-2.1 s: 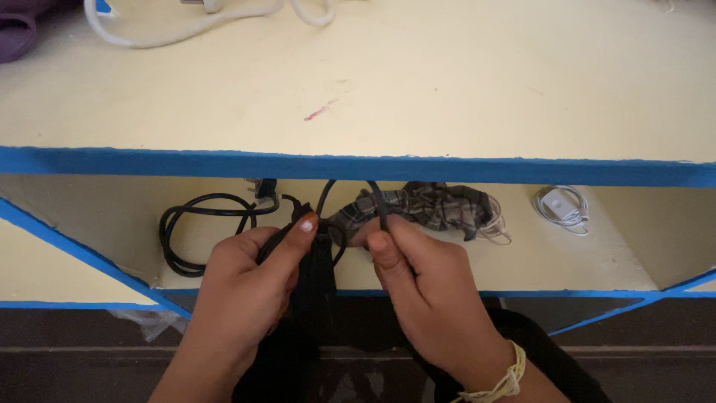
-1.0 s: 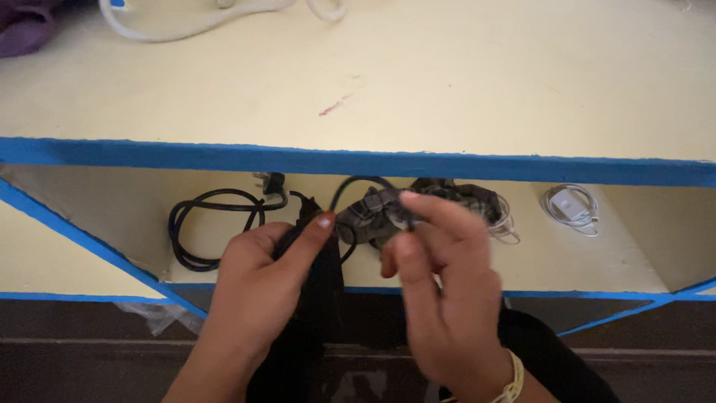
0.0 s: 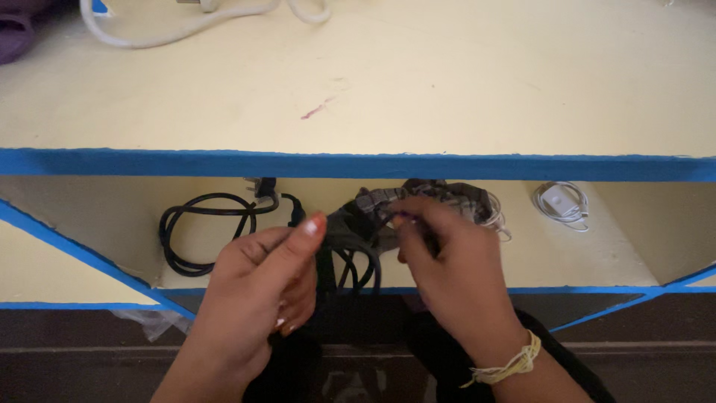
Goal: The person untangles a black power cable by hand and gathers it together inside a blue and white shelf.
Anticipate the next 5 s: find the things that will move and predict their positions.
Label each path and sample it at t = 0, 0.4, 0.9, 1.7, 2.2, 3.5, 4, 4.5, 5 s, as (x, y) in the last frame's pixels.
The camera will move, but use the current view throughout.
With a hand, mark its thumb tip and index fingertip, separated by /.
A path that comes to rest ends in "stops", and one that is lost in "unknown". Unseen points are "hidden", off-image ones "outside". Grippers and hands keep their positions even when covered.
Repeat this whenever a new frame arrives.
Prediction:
black power cable: (336, 255) (295, 241) (211, 238) (317, 241) (349, 265) (282, 242) (293, 273) (285, 274) (240, 244)
left hand: (312, 219)/(290, 276) (262, 191)/(257, 249) (125, 195)/(148, 237) (343, 221)/(349, 245) (374, 254)/(340, 287) (291, 214)/(289, 265) (275, 244)/(249, 279) (316, 275)/(277, 318) (254, 213)/(249, 245)
right hand: (400, 225)/(394, 203) (359, 269)/(360, 262) (333, 313)/(317, 285) (340, 364)/(339, 360) (324, 363)/(317, 358) (359, 246)/(356, 223) (375, 220)/(368, 195) (402, 209)/(375, 198) (394, 245)/(388, 248)

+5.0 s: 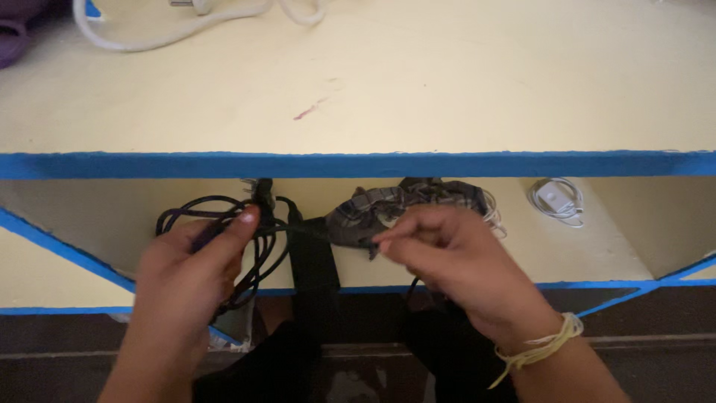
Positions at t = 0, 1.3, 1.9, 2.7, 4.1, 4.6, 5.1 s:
black power cable: (237, 249) (260, 254) (324, 297) (261, 243) (202, 243) (315, 263) (334, 278)
left hand: (250, 217)/(246, 249) (271, 212)/(260, 261) (337, 263)/(312, 319) (178, 196)/(196, 252) (144, 208)/(175, 227) (330, 250)/(304, 277) (336, 265)/(339, 300)
right hand: (392, 246)/(385, 250) (371, 252)/(379, 235) (413, 214)/(415, 206) (341, 268)/(336, 260) (319, 339)/(316, 333) (333, 345)/(326, 335) (351, 282)/(359, 265)

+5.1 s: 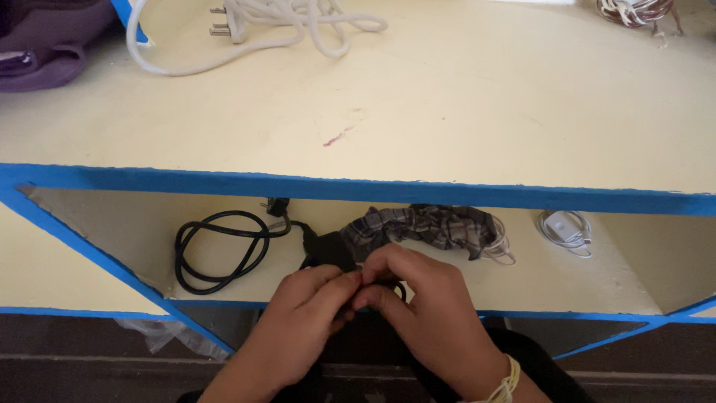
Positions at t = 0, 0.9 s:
left hand: (350, 277)/(350, 311) (351, 316)/(340, 309)

